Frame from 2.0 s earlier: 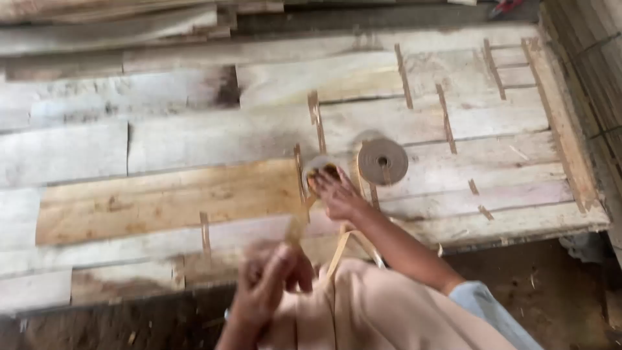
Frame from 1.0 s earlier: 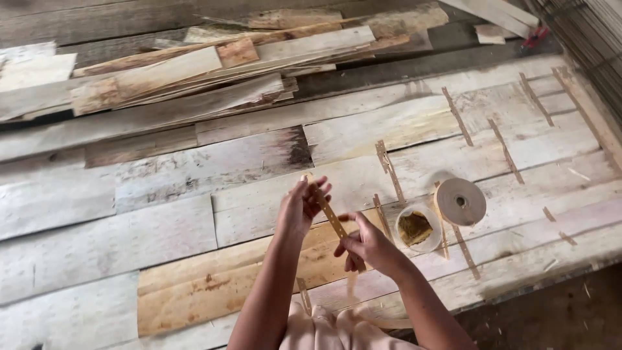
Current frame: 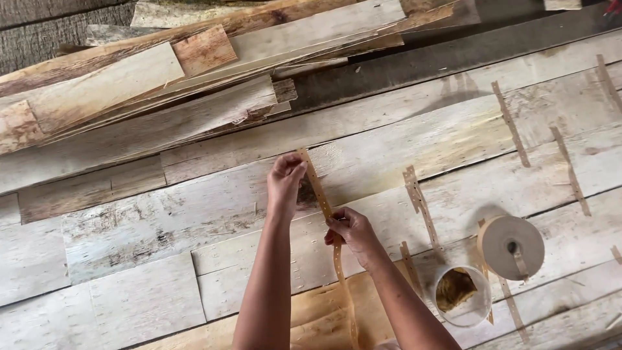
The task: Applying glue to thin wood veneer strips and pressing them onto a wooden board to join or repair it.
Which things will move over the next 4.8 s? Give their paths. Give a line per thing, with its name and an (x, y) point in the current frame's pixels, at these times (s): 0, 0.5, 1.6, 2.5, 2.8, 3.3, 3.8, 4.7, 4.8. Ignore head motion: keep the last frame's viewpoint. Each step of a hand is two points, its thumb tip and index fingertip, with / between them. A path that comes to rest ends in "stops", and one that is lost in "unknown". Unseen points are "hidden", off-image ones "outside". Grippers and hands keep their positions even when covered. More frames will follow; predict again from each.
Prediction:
perforated brown paper tape strip: (324, 204) (324, 197) (325, 203) (329, 209) (330, 208) (330, 217) (330, 219) (335, 229) (334, 224)
left hand: (305, 164)/(301, 157) (308, 148)/(302, 147) (310, 160)/(310, 145) (317, 172)/(312, 150) (322, 175)/(312, 148) (319, 179)/(317, 161) (307, 193)/(314, 158) (329, 203)/(318, 168) (327, 200)/(320, 173)
right hand: (325, 219)/(331, 220) (325, 211)/(328, 215) (327, 207)/(327, 213) (329, 213)/(330, 223) (329, 214)/(329, 225) (323, 217)/(325, 230) (327, 218)/(325, 227) (330, 224)/(333, 236) (325, 222)/(329, 233)

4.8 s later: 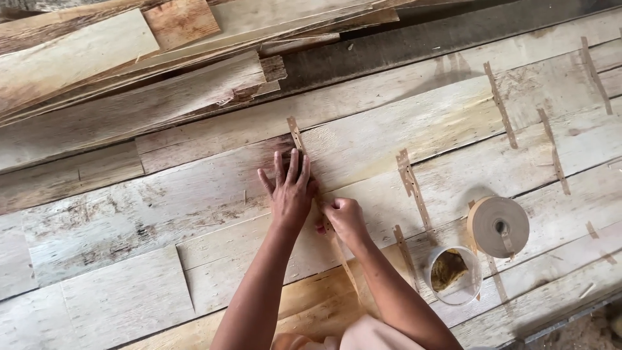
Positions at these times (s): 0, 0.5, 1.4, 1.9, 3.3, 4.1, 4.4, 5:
perforated brown paper tape strip: (323, 210) (323, 208) (325, 213) (357, 145) (324, 121) (332, 163) (333, 173) (324, 147)
left hand: (315, 186)/(307, 157) (321, 195)/(306, 160) (329, 215)/(307, 162) (327, 213)/(309, 160) (326, 210)/(303, 157) (319, 212)/(297, 153) (300, 180)/(287, 147) (295, 183)/(297, 154)
right hand: (314, 208)/(318, 220) (312, 210)/(322, 227) (326, 219)/(328, 230) (334, 150)/(356, 144) (293, 141)/(325, 119) (313, 201)/(336, 173) (313, 220)/(336, 187) (305, 168)/(325, 148)

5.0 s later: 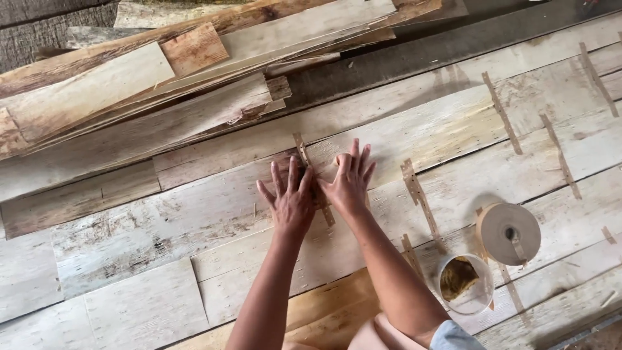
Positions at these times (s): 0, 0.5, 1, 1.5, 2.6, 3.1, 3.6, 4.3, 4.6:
perforated brown paper tape strip: (337, 161) (341, 163) (344, 162) (343, 172) (365, 229) (465, 268) (396, 286) (413, 309) (414, 295)
left hand: (310, 197)/(311, 169) (310, 171)/(308, 150) (312, 171)/(307, 149) (313, 172)/(307, 148) (364, 255)/(350, 221) (431, 297)/(432, 309) (395, 268)/(395, 283) (419, 344)/(430, 330) (424, 323)/(428, 324)
right hand: (319, 182)/(338, 162) (320, 184)/(342, 167) (319, 181)/(343, 165) (317, 199)/(340, 177) (370, 236)/(365, 231) (502, 236)/(505, 242) (409, 293)/(397, 257) (424, 283)/(417, 257) (415, 274)/(417, 240)

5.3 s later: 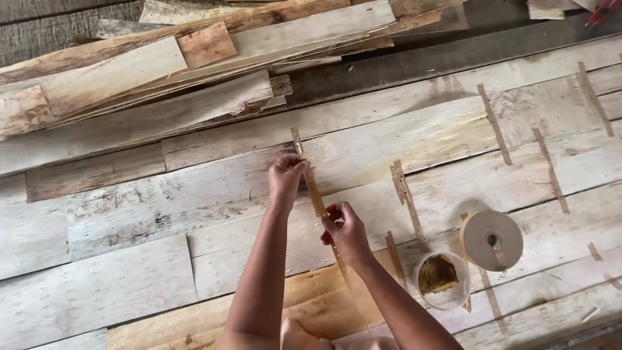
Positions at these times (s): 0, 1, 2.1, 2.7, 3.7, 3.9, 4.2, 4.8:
perforated brown paper tape strip: (316, 197) (320, 196) (321, 202) (348, 171) (333, 147) (345, 145) (355, 167) (405, 240)
left hand: (308, 165)/(305, 160) (305, 161)/(310, 153) (318, 184)/(313, 156) (317, 183)/(312, 151) (310, 169)/(315, 148) (303, 161)/(305, 138) (320, 170)/(296, 134) (388, 277)/(399, 284)
right hand: (323, 220)/(326, 213) (325, 213)/(329, 208) (320, 209)/(324, 208) (344, 167)/(346, 170) (322, 179)/(339, 149) (322, 178)/(344, 148) (343, 151)/(364, 135) (416, 230)/(433, 207)

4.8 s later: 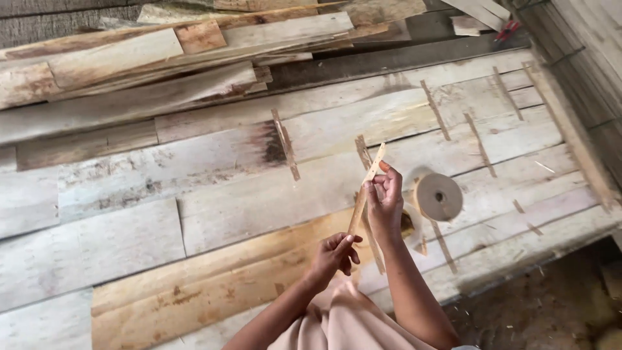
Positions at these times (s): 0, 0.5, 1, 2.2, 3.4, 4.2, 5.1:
perforated brown paper tape strip: (362, 199) (393, 229) (360, 249) (328, 254) (315, 265) (305, 348) (214, 298)
clear plastic cup with brown sponge: (405, 227) (405, 227) (350, 240) (335, 237) stops
left hand: (351, 236)/(360, 243) (378, 259)/(382, 265) (359, 280)/(365, 278) (323, 270)/(328, 276) (316, 270)/(325, 280) outside/(313, 339) (176, 261)/(184, 254)
right hand: (368, 185)/(380, 165) (410, 217)/(413, 194) (367, 219)/(366, 195) (336, 231)/(327, 230) (329, 275)/(313, 248) (270, 329)/(256, 289) (235, 336)/(241, 336)

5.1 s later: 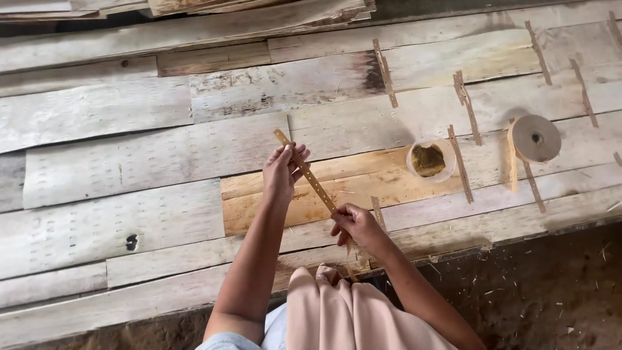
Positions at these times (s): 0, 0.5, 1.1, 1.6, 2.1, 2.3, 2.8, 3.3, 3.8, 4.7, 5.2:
perforated brown paper tape strip: (315, 185) (331, 148) (283, 44) (310, 57) (312, 52) (312, 58) (284, 48) (283, 48) (277, 41) (283, 46) (260, 74)
left hand: (286, 147)/(290, 145) (322, 97)/(327, 95) (257, 1)/outside (259, 31)/(254, 14) (268, 57)/(264, 49) (268, 59)/(263, 46) (272, 46)/(274, 40) (275, 58)/(275, 43) (275, 67)/(276, 47) (280, 35)/(277, 40) (265, 40)/(264, 47)
right hand: (332, 217)/(334, 220) (333, 126)/(335, 122) (270, 13)/(271, 7) (299, 13)/(296, 24) (287, 25)/(287, 33) (283, 41)/(283, 48) (283, 52)/(287, 60) (284, 52)/(287, 61) (276, 32)/(279, 34) (276, 5)/(274, 9) (282, 28)/(285, 28)

